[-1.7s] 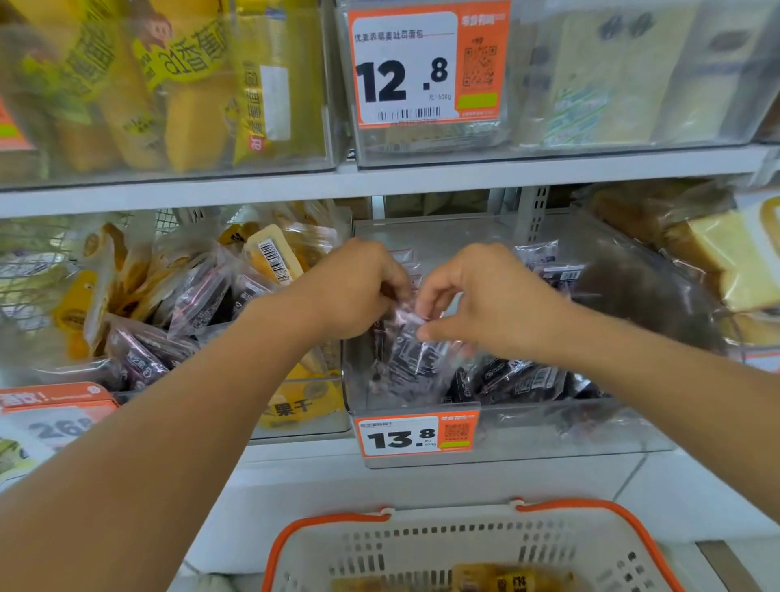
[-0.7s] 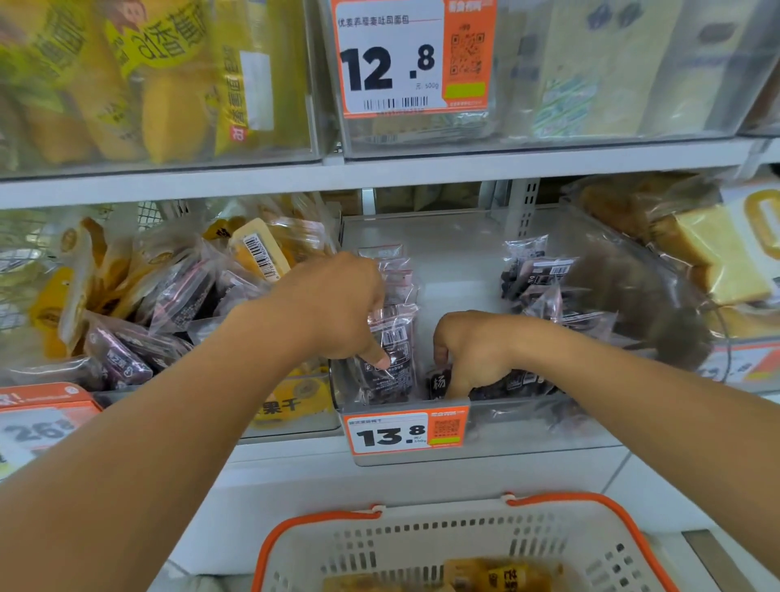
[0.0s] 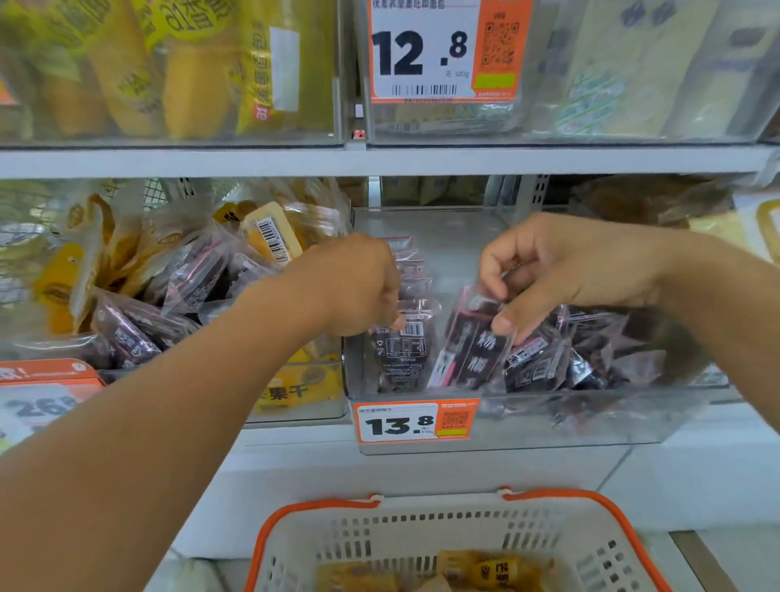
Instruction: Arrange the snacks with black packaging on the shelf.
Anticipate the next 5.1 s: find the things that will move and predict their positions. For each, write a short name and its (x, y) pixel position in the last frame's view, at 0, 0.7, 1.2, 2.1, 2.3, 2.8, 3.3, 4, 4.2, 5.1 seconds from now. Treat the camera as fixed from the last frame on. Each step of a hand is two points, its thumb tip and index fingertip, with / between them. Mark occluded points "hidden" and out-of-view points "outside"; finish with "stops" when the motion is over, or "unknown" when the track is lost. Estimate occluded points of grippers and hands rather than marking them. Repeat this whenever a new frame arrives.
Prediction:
black snack packet: (405, 348) (412, 334) (423, 323) (423, 323) hidden hidden hidden hidden hidden hidden
black snack packet: (469, 345) (428, 374) (422, 368) (404, 365) (382, 362) (374, 361) (390, 351) (410, 337) (411, 334) hidden
black snack packet: (533, 360) (533, 360) (510, 364) (521, 302) (427, 355) (408, 368) (382, 385) (421, 372) (419, 372) (434, 351)
left hand: (399, 316)/(379, 320) (445, 378)/(424, 316) (421, 375)/(412, 346) (397, 357)/(377, 343) (392, 336)/(388, 333) (392, 318)/(390, 323) (388, 331)/(394, 335) (433, 409)/(411, 333) (430, 386)/(416, 329) (484, 378)/(422, 264)
right hand: (504, 335)/(508, 306) (425, 324)/(433, 346) (505, 366)/(522, 316) (550, 260)/(544, 239) (462, 320)/(441, 316) (433, 368)/(396, 340) (390, 386)/(403, 395) (436, 320)/(427, 319) (422, 310)/(405, 312) (430, 210)/(417, 280)

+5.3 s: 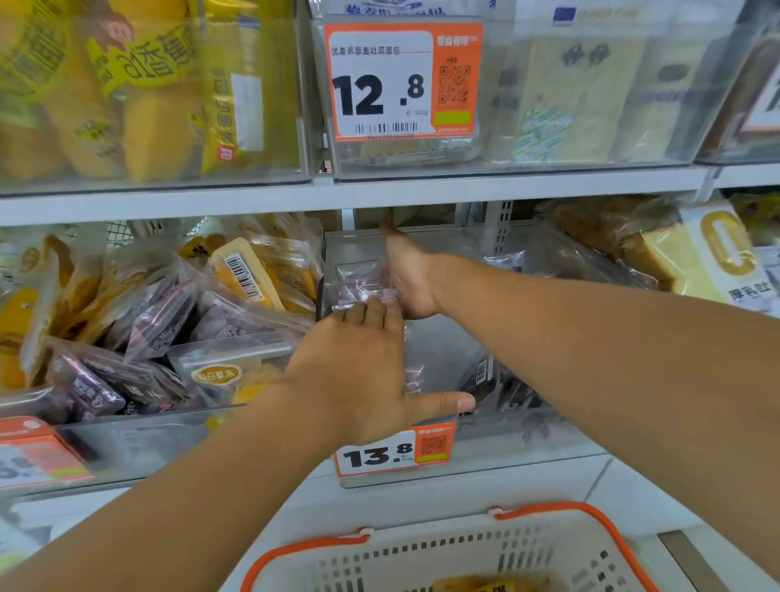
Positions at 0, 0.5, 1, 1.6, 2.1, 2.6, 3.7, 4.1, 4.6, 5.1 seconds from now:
black snack packet: (413, 381) (390, 402) stops
black snack packet: (481, 378) (491, 383) (419, 291) (428, 279) (428, 279) hidden hidden hidden hidden hidden
black snack packet: hidden hidden (487, 326) (492, 309) (505, 326) (424, 284) (443, 328) (434, 313) (433, 308) (433, 297)
black snack packet: hidden hidden (509, 373) (509, 373) (506, 382) (470, 381) (490, 382) (490, 382) (490, 382) (469, 363)
left hand: (465, 399)/(398, 291) (438, 346)/(420, 277) (426, 337)/(402, 286) (496, 341)/(451, 310) (512, 391)/(480, 388) (464, 359)/(467, 360) (437, 319)/(407, 286) (407, 306)/(411, 269) (411, 312)/(413, 266) (424, 311)/(415, 301)
right hand: (381, 220)/(368, 282) (496, 398)/(473, 376) (411, 265)/(412, 264) (492, 317)/(469, 297) (498, 313)/(490, 314) (428, 267)/(441, 243) (432, 309)/(454, 299) (430, 336)/(431, 306) (442, 325)/(474, 322) (457, 367)/(454, 342)

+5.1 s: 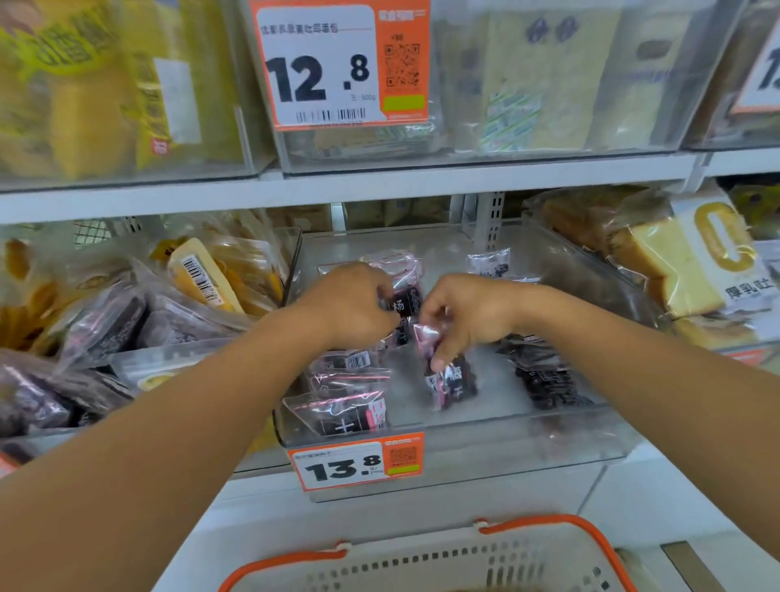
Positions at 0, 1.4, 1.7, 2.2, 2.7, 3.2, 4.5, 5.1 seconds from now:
black snack packet: (403, 299) (412, 278) hidden hidden hidden hidden hidden hidden
black snack packet: (446, 369) (414, 328) (418, 334) (413, 342) hidden hidden hidden hidden
black snack packet: (490, 264) (490, 264) (492, 288) (464, 307) (421, 352) (417, 350) (433, 341) (426, 377)
black snack packet: hidden hidden hidden hidden hidden hidden (490, 300) (486, 317)
left hand: (398, 314)/(390, 303) (416, 322)/(402, 321) (419, 318)/(412, 318) (413, 309)/(412, 289) (419, 268)/(417, 280) (409, 354)/(402, 283) (428, 338)/(432, 296) (497, 357)/(474, 298)
right hand: (433, 373)/(431, 346) (407, 328)/(415, 293) (502, 277)/(506, 248) (474, 275)/(467, 285) (436, 310)/(434, 312) (418, 364)/(431, 326) (497, 290)/(500, 294) (485, 281)/(496, 294)

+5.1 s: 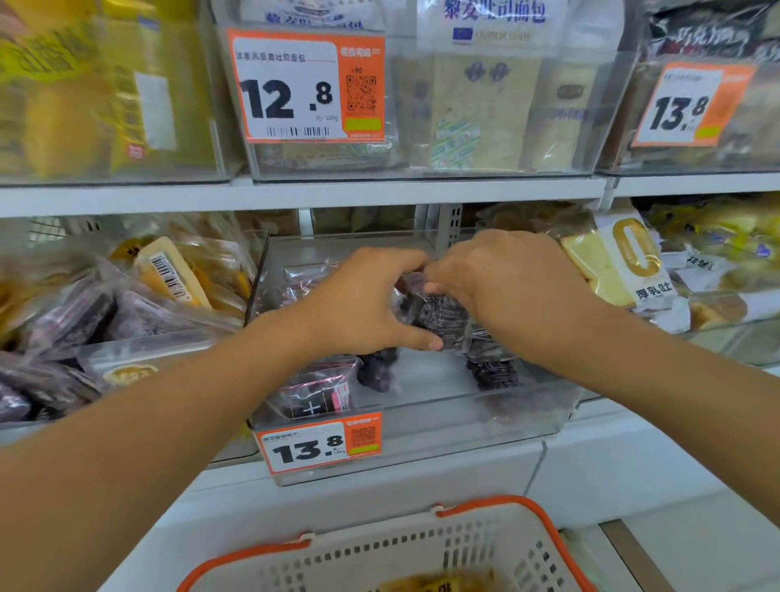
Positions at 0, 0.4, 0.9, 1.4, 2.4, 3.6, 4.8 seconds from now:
black snack packet: (378, 369) (378, 369) (391, 332) (380, 323) (395, 301) hidden hidden
black snack packet: (436, 312) (423, 289) (476, 287) (441, 327) (385, 353) (389, 353) (371, 363)
black snack packet: (486, 332) (486, 332) (486, 332) (486, 332) (486, 332) (464, 349) (408, 381)
left hand: (445, 347)/(426, 296) (425, 327)/(422, 278) (381, 331)/(370, 318) (365, 302)/(363, 305) (391, 359)/(379, 266) (397, 333)/(400, 306) (374, 339)/(399, 310)
right hand: (435, 281)/(445, 292) (423, 318)/(421, 284) (470, 322)/(450, 286) (447, 364)/(429, 325) (445, 326)/(440, 274) (481, 329)/(440, 320) (425, 395)/(422, 357)

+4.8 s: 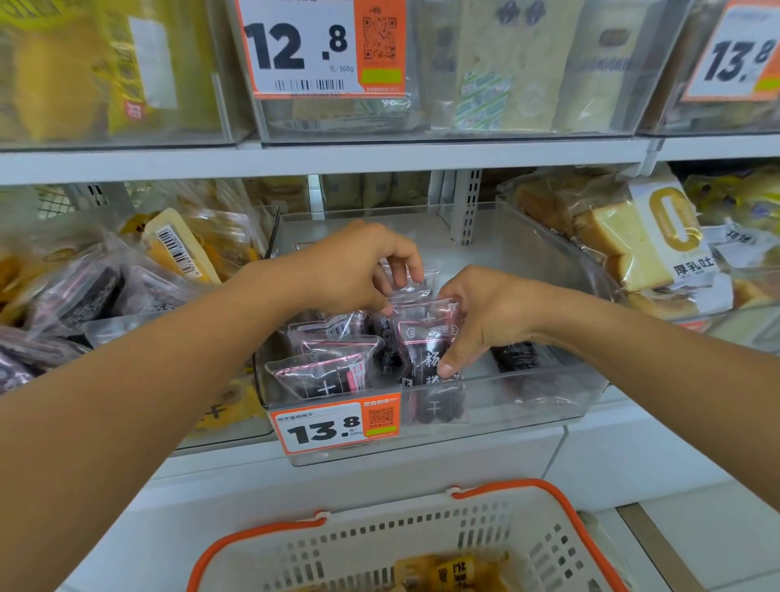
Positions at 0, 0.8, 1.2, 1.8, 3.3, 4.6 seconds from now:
black snack packet: (517, 358) (513, 356) (525, 323) (417, 365) hidden hidden
left hand: (391, 317)/(417, 286) (429, 333)/(421, 292) (414, 335)/(409, 301) (384, 327)/(390, 324) (111, 369)/(52, 288) (73, 303)/(49, 287)
right hand: (445, 376)/(440, 336) (497, 370)/(489, 326) (496, 321)/(537, 291) (397, 367)/(408, 342) (184, 347)/(215, 321) (222, 343)/(228, 356)

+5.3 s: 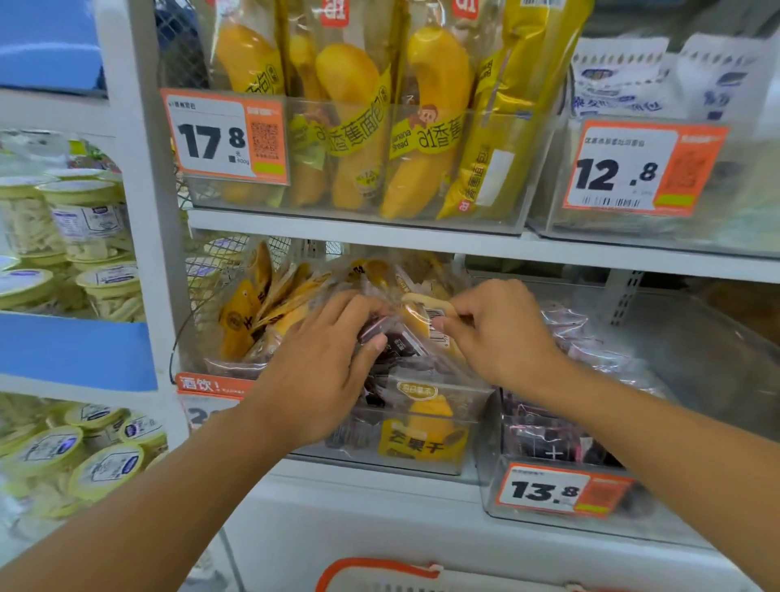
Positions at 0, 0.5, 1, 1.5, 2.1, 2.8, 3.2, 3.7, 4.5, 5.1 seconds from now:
bunch of yellow dried mango packets: (431, 323) (464, 450) outside hidden hidden hidden hidden hidden hidden hidden
yellow dried mango packet: (424, 421) (424, 421) (424, 421) (424, 421) (428, 410) outside hidden hidden hidden hidden
black snack packet: hidden hidden hidden hidden hidden (414, 388) (401, 383) (665, 411) (662, 465) (640, 482)
bunch of black snack packets: hidden hidden hidden hidden hidden (376, 340) (358, 332) (486, 313) (592, 342) (583, 331)
left hand: (382, 334)/(388, 317) (453, 397)/(365, 213) outside (385, 401)/(396, 353) (364, 367)/(369, 374) (361, 392)/(377, 344) (361, 379)/(351, 302) (468, 270)/(460, 272) (550, 290)/(566, 310) (537, 286)/(548, 299)

